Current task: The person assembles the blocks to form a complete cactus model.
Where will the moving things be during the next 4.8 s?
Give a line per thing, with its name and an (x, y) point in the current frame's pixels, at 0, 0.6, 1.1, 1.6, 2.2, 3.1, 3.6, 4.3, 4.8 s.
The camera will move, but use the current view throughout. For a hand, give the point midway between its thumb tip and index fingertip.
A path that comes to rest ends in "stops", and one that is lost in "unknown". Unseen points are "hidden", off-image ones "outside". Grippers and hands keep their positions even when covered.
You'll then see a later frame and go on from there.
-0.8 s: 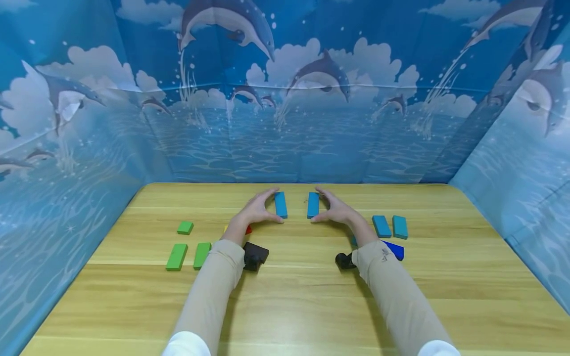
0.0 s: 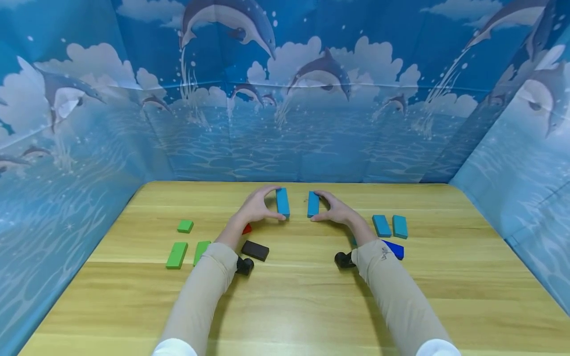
long light blue block: (282, 202) (297, 237) (307, 286) (313, 319) (315, 327) stops
long light blue block: (313, 204) (313, 204) (313, 204) (313, 204) (314, 204) (307, 211) (309, 246) (310, 266) (310, 267)
left hand: (292, 202) (306, 238) (317, 289) (324, 322) (325, 330) (324, 331) (324, 320) stops

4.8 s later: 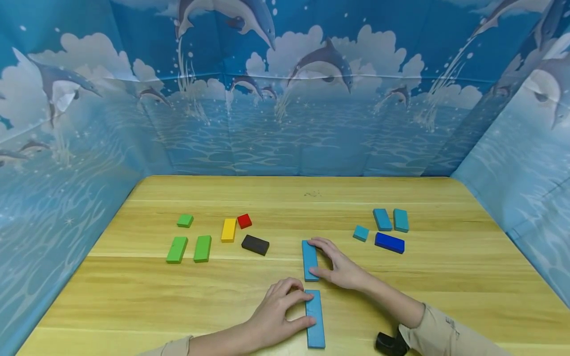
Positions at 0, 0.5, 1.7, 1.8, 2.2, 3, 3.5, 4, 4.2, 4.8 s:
small teal square block: (361, 233) (361, 233) (361, 233) (361, 233) (361, 233) (361, 233) (361, 231) (343, 226) (325, 227) (307, 236)
left hand: (324, 308) (322, 300) (322, 290) stops
right hand: (316, 255) (316, 256) (318, 259) (318, 259) (318, 260) (371, 227) (372, 233) (353, 227) (335, 228) (316, 236)

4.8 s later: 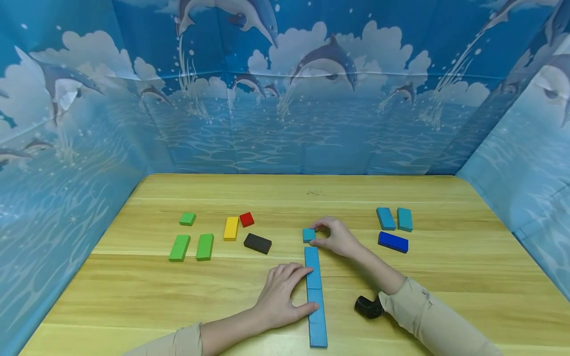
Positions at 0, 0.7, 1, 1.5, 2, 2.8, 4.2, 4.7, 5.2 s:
dark blue block: (393, 241) (393, 241) (393, 241) (393, 241) (393, 241) (393, 241) (384, 239) (344, 252) (335, 258)
right hand: (318, 235) (320, 235) (322, 236) (321, 238) (321, 237) (385, 225) (399, 242) (360, 253) (350, 260)

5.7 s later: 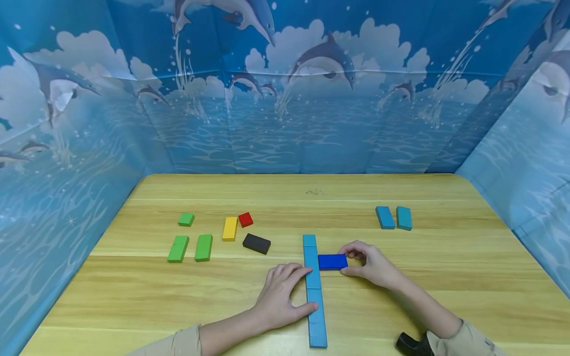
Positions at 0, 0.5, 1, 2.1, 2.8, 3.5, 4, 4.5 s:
medium teal block: (404, 218) (404, 218) (404, 218) (404, 218) (393, 209) (343, 233) (340, 238) (340, 239)
right hand: (348, 263) (348, 264) (384, 221) (418, 217) (406, 209) (355, 232) stops

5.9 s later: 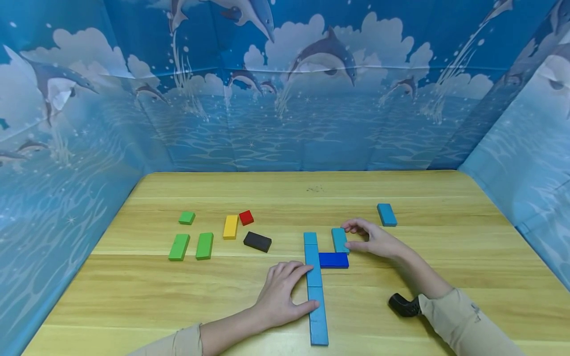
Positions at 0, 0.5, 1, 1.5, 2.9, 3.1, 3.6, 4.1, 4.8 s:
medium light blue block: (387, 215) (387, 215) (387, 215) (386, 214) (336, 213) stops
right hand: (352, 235) (372, 208) (398, 206) (397, 212) (346, 212) stops

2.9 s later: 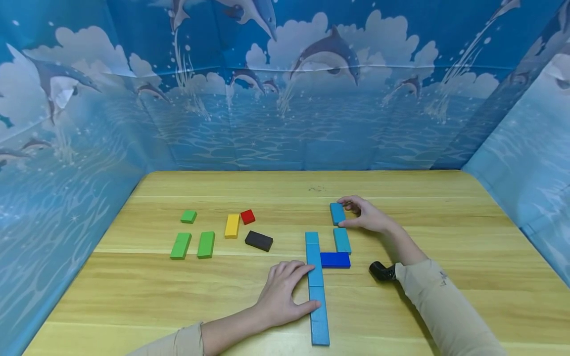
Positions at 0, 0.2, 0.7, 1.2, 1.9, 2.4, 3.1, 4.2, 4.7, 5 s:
right hand: (347, 212) (348, 212) (348, 210) (347, 212) (347, 213) (348, 208) (349, 227) stops

